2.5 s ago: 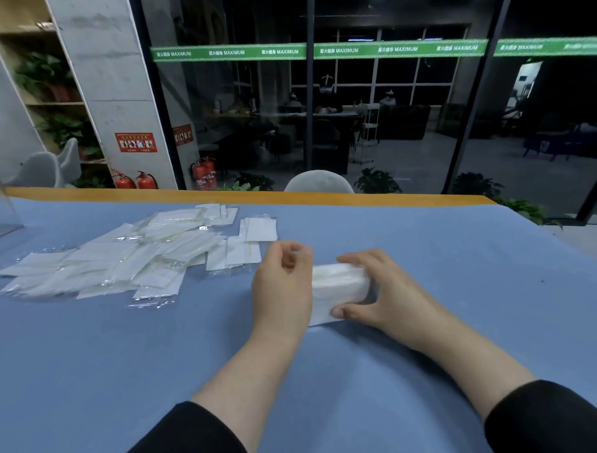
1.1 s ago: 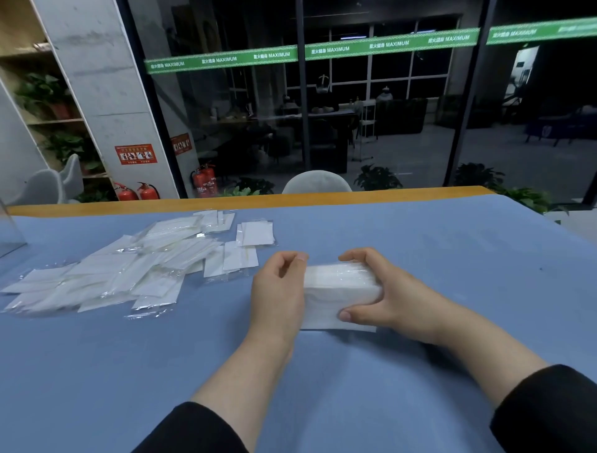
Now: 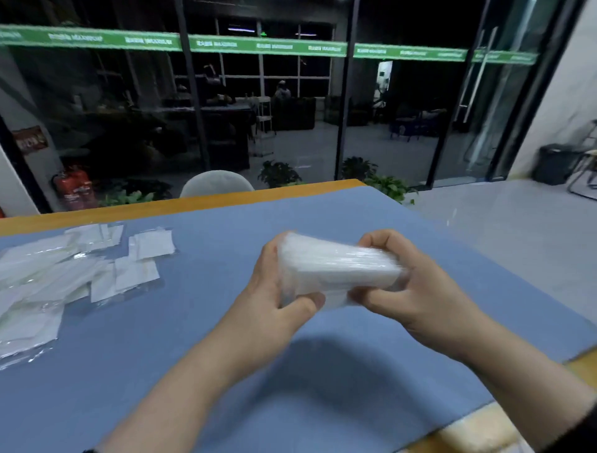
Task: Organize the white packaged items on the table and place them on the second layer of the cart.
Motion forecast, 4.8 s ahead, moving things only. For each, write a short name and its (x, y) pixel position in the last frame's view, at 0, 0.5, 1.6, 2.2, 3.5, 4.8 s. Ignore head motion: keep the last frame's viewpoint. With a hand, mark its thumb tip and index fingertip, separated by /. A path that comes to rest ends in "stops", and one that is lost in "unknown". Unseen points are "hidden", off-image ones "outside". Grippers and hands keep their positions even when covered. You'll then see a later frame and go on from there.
stack of white plastic-wrapped packets: (338, 269) outside outside outside outside hidden
left hand: (317, 294)/(302, 234) outside outside outside outside outside
right hand: (355, 295)/(357, 262) outside outside outside outside (85, 292)/(54, 252)

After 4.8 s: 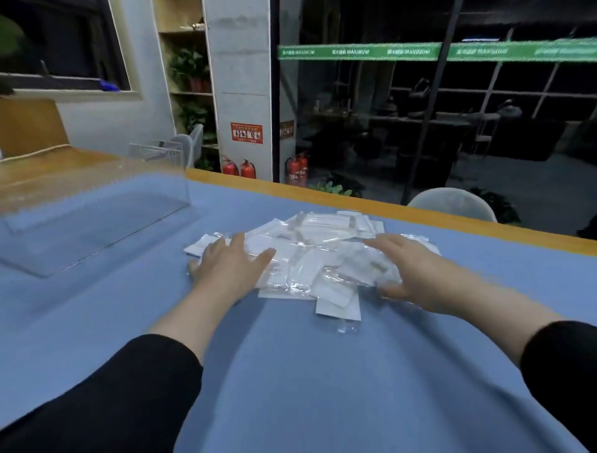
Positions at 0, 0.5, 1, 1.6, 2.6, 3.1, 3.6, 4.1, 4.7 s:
stack of white plastic-wrapped packets: (359, 263) (320, 251) (364, 241) (364, 289) (354, 293) (346, 235) (247, 220) (254, 224) (372, 249)
left hand: (271, 245)/(244, 235) (297, 242)/(285, 231) (279, 202)/(288, 205) (356, 223)/(352, 254) (332, 251)/(341, 254) (357, 235)/(355, 239) (251, 211)/(246, 211) (258, 215)/(254, 215) (362, 206)/(362, 224)
right hand: (379, 285)/(363, 237) (342, 260)/(323, 244) (378, 236)/(380, 240) (354, 306)/(367, 283) (364, 306)/(364, 272) (357, 250)/(357, 241) (340, 248)/(323, 210) (339, 208)/(339, 212) (374, 267)/(366, 255)

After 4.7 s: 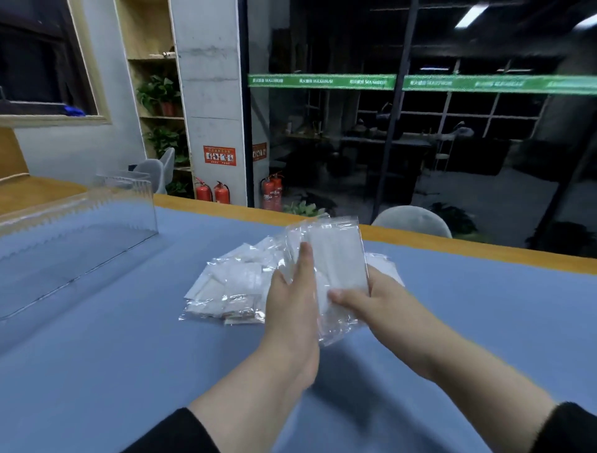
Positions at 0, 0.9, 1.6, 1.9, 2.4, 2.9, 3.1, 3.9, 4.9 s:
stack of white plastic-wrapped packets: (328, 273) outside outside hidden hidden hidden hidden hidden hidden
left hand: (315, 236)/(321, 250) (493, 371)/(502, 386) outside unknown
right hand: (330, 290)/(323, 278) outside outside unknown

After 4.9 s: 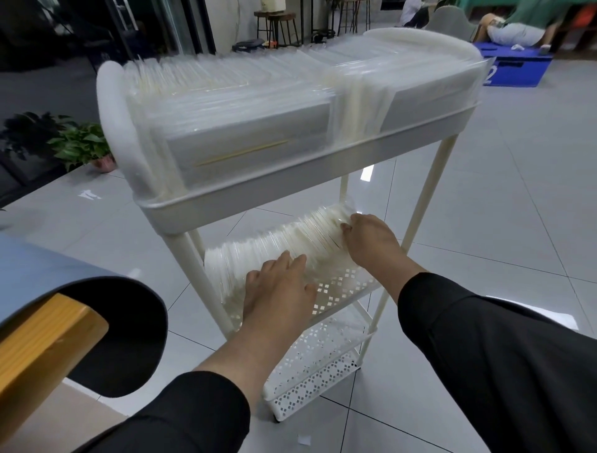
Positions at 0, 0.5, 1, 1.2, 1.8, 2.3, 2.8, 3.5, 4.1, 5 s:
stack of white plastic-wrapped packets: (343, 222) (343, 221) (340, 221) (340, 225) (362, 229) (362, 229) (362, 229) hidden hidden hidden
left hand: (312, 276)/(303, 249) (321, 278)/(311, 245) (328, 279)/(322, 242) (331, 280)/(325, 244) (343, 290)/(335, 259) (344, 286)/(338, 261) (218, 425)/(241, 367) unknown
right hand: (347, 221)/(356, 232) (346, 211)/(349, 203) (346, 211)/(354, 201) (342, 230)/(349, 215) (365, 244)/(375, 241) (372, 243)/(372, 232) (280, 357)/(259, 332) unknown

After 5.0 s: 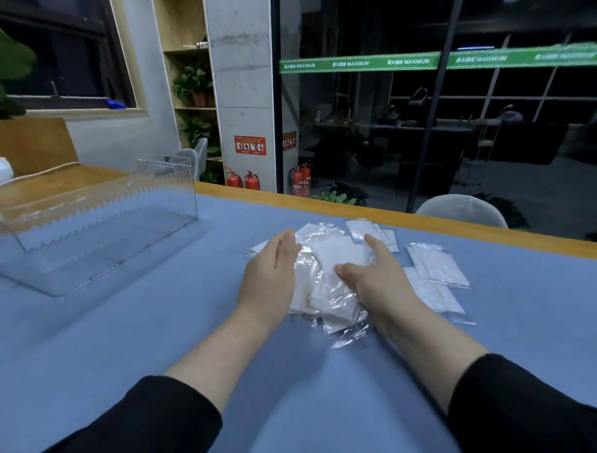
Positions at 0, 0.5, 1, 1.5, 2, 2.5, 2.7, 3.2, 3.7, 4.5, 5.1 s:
stack of white plastic-wrapped packets: (325, 276) (492, 316) (524, 348) (527, 358) (520, 348) (518, 361) (527, 358) hidden hidden hidden hidden
left hand: (293, 233)/(304, 232) (386, 214)/(415, 236) (457, 253)/(416, 307) (468, 268)/(433, 311) (442, 261)/(438, 301) (445, 286)/(458, 296) (488, 301)/(481, 294) outside unknown
right hand: (334, 269)/(361, 233) (476, 311)/(470, 204) (503, 356)/(508, 322) (491, 363)/(504, 323) (504, 361)/(512, 332) (496, 370)/(503, 324) (506, 362)/(501, 334) outside unknown

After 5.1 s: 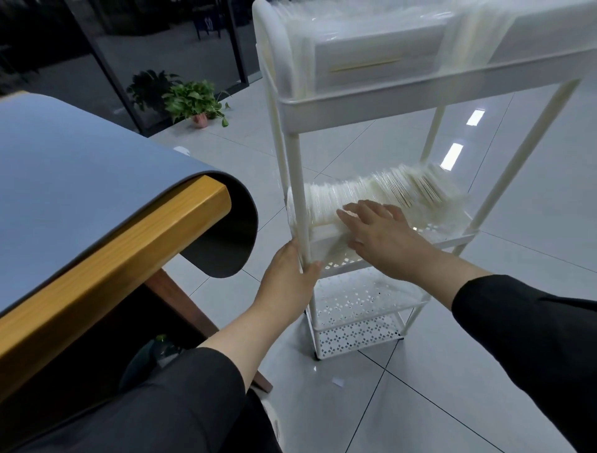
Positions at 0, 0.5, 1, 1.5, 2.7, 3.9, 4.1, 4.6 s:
stack of white plastic-wrapped packets: (328, 241) (333, 221) stops
left hand: (319, 255)/(309, 233) (346, 270)/(358, 229) (369, 244)/(360, 208) (372, 242)/(358, 204) (415, 211)/(390, 177) (417, 203)/(396, 171) (401, 190)/(390, 169) (334, 247)/(349, 205)
right hand: (353, 240)/(343, 212) (359, 243)/(353, 210) (417, 196)/(445, 168) (429, 187)/(436, 180) (418, 185)/(437, 161) (444, 160)/(439, 147) (432, 174)/(427, 158) (372, 256)/(374, 211)

